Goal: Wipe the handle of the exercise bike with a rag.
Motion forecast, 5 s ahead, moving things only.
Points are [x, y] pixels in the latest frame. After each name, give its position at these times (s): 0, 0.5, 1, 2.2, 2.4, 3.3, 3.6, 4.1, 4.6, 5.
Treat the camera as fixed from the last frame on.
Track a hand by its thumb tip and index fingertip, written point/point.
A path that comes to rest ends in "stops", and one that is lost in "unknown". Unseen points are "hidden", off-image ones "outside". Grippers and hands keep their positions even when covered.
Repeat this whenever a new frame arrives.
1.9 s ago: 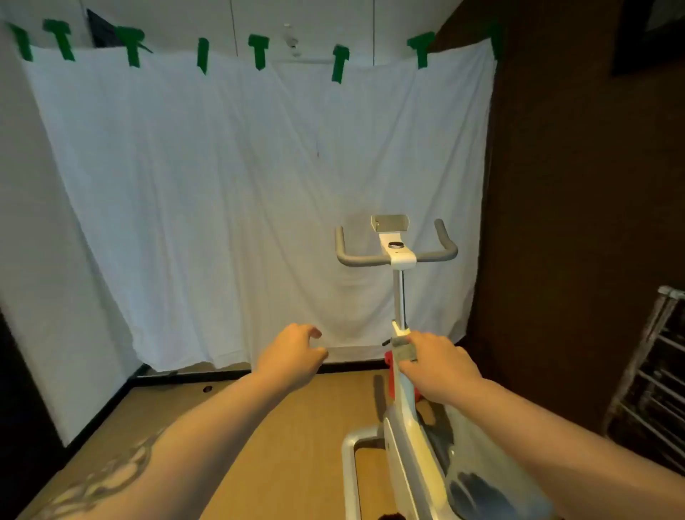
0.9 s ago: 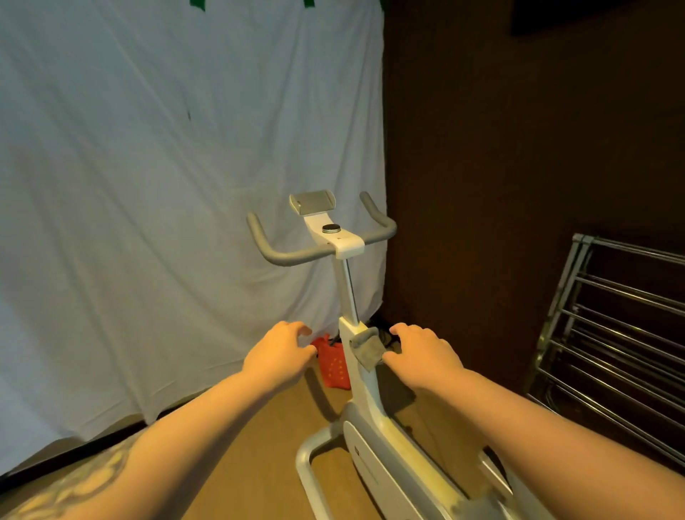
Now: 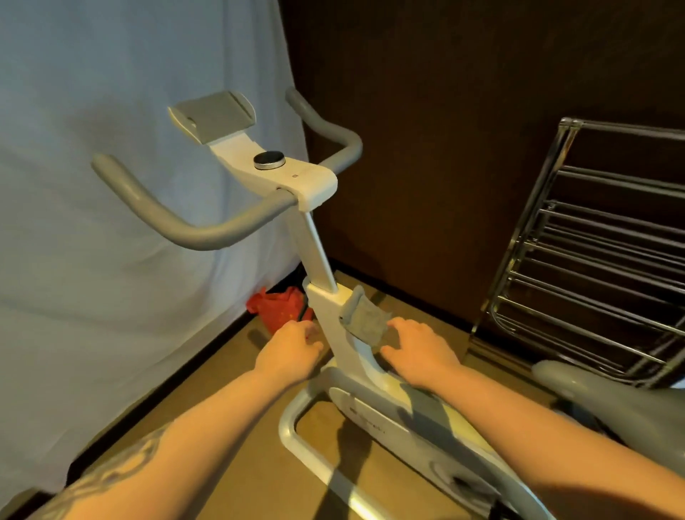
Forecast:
gray rag: [365, 318] [365, 318] [358, 305] [270, 202] [253, 209] [279, 201] [281, 215] [282, 244] [259, 263] [261, 251]
left hand: [319, 342]/[322, 327] [320, 323]/[322, 317] [320, 325]/[323, 324] [238, 200]/[244, 190] [228, 216]/[231, 215] [240, 213]/[239, 213] [241, 205]/[248, 209] [232, 214]/[240, 212] [216, 238]/[225, 221] [222, 234]/[229, 222]
right hand: [380, 341]/[384, 317] [344, 324]/[355, 310] [338, 315]/[358, 310] [269, 188]/[264, 169] [256, 210]/[243, 193] [282, 196]/[278, 181] [282, 200]/[284, 189] [280, 224]/[297, 228] [246, 247]/[254, 246] [257, 228]/[257, 233]

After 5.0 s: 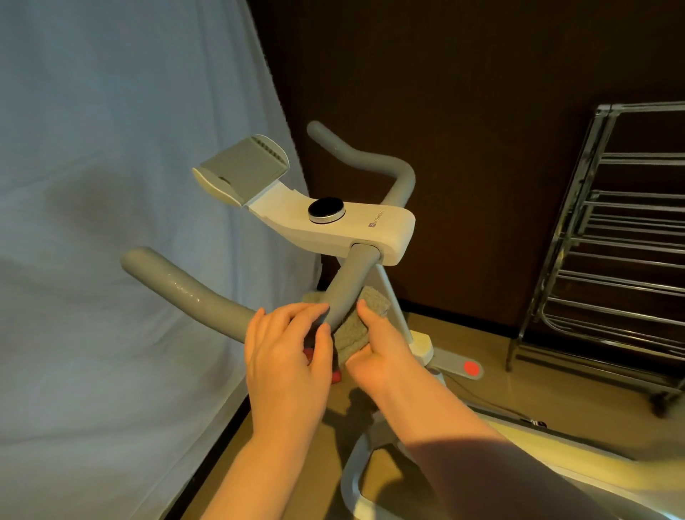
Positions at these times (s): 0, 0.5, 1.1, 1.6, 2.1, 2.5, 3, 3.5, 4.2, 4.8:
gray rag: [352, 326] [358, 323] [369, 282] [356, 297] [364, 281] [364, 276] [338, 265] [345, 253] [349, 264] [341, 268]
left hand: [322, 324]/[327, 306] [332, 312]/[330, 309] [330, 312]/[331, 310] [327, 311]/[330, 310] [325, 310]/[332, 311] [326, 312]/[334, 309] [329, 309]/[332, 310] [326, 309]/[332, 304] [335, 289]/[331, 287] [336, 289]/[334, 287]
right hand: [347, 301]/[339, 304] [357, 301]/[350, 318] [373, 267]/[360, 270] [340, 297]/[340, 307] [364, 266]/[363, 265] [357, 270]/[365, 258] [337, 258]/[331, 255] [349, 254]/[341, 238] [357, 268]/[346, 246] [346, 269]/[335, 251]

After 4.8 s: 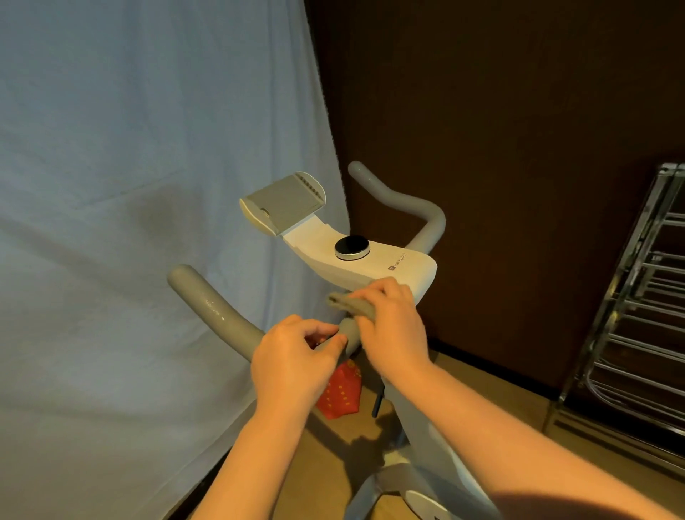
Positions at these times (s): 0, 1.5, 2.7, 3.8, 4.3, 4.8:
gray rag: [354, 307] [358, 303] [373, 298] [351, 325] [334, 334] [339, 332]
left hand: [345, 327]/[343, 326] [325, 337]/[326, 317] [322, 338]/[328, 344] [297, 346]/[307, 342] [292, 353]/[301, 349] [303, 353]/[309, 348]
right hand: [359, 309]/[351, 289] [362, 303]/[352, 284] [367, 297]/[369, 283] [344, 326]/[340, 311] [325, 326]/[324, 318] [332, 318]/[331, 309]

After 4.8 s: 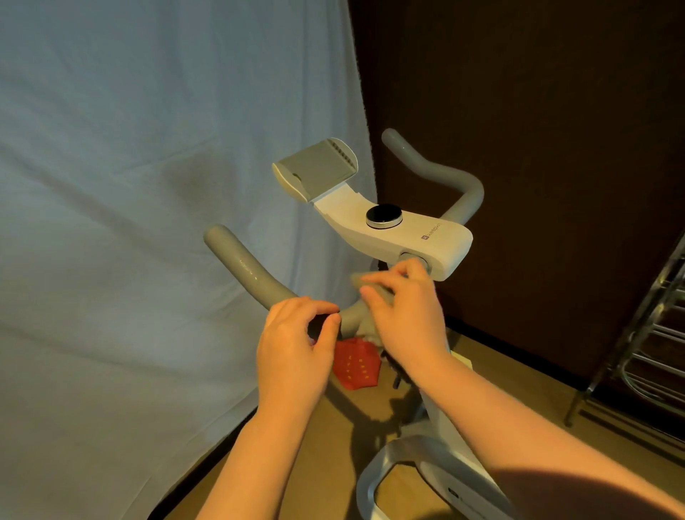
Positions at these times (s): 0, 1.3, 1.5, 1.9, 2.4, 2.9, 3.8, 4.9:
gray rag: [369, 297] [405, 264] [398, 259] [372, 280] [376, 277] [383, 269] [402, 289] [391, 260]
left hand: [333, 314]/[339, 310] [355, 301]/[362, 303] stops
right hand: [364, 282]/[362, 274] [400, 264]/[398, 245] [402, 260]/[393, 252] [381, 277]/[371, 272] [378, 263]/[373, 262] [385, 259]/[377, 262] [417, 280]/[423, 279] [402, 247]/[397, 243]

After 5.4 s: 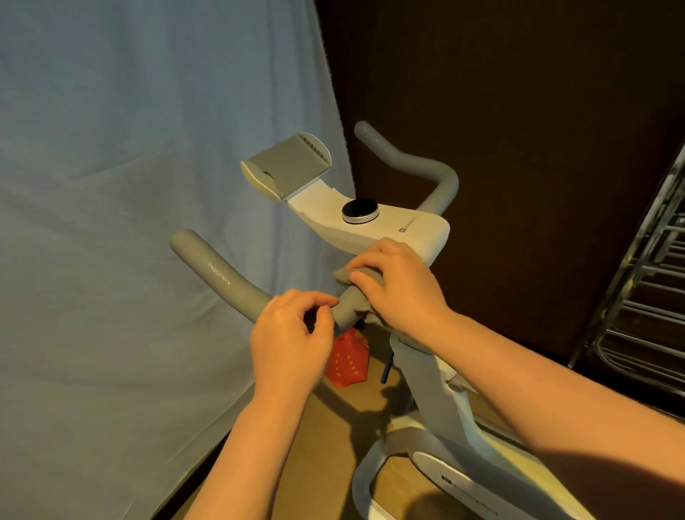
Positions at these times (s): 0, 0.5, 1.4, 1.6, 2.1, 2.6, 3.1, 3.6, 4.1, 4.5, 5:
gray rag: [358, 280] [332, 310] [375, 282] [384, 272] [361, 311] [358, 305] [375, 263] [375, 259] [373, 267] [381, 254] [372, 260]
left hand: [325, 304]/[339, 301] [308, 310]/[317, 309] [307, 315]/[322, 311] [309, 313]/[321, 310] [309, 317]/[320, 310] [316, 313]/[323, 312] [334, 301]/[339, 310] stops
right hand: [352, 266]/[345, 266] [330, 294]/[319, 295] [370, 276]/[363, 264] [383, 269]/[382, 253] [350, 321]/[378, 297] [355, 305]/[364, 280] [383, 264]/[382, 242] [386, 252]/[380, 240] [379, 265]/[367, 253] [382, 248]/[373, 238] [379, 256]/[370, 245]

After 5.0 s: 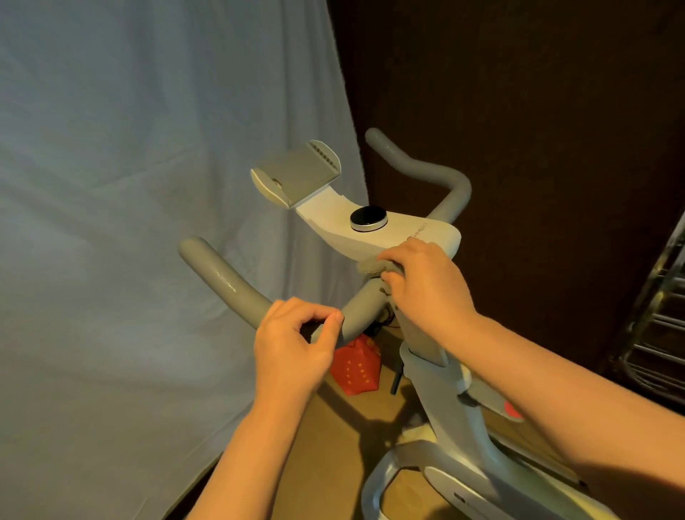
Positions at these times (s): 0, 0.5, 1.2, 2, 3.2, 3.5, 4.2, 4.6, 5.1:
gray rag: [378, 269] [380, 263] [356, 287] [396, 282] [372, 262] [377, 265] [384, 300] [374, 304] [371, 271]
right hand: [385, 264]/[376, 253] [389, 256]/[378, 248] [366, 282]/[353, 265] [392, 278]/[397, 259] [382, 258]/[377, 246] [379, 258]/[378, 248] [382, 303]/[392, 281] [374, 306]/[380, 282] [385, 277]/[374, 256]

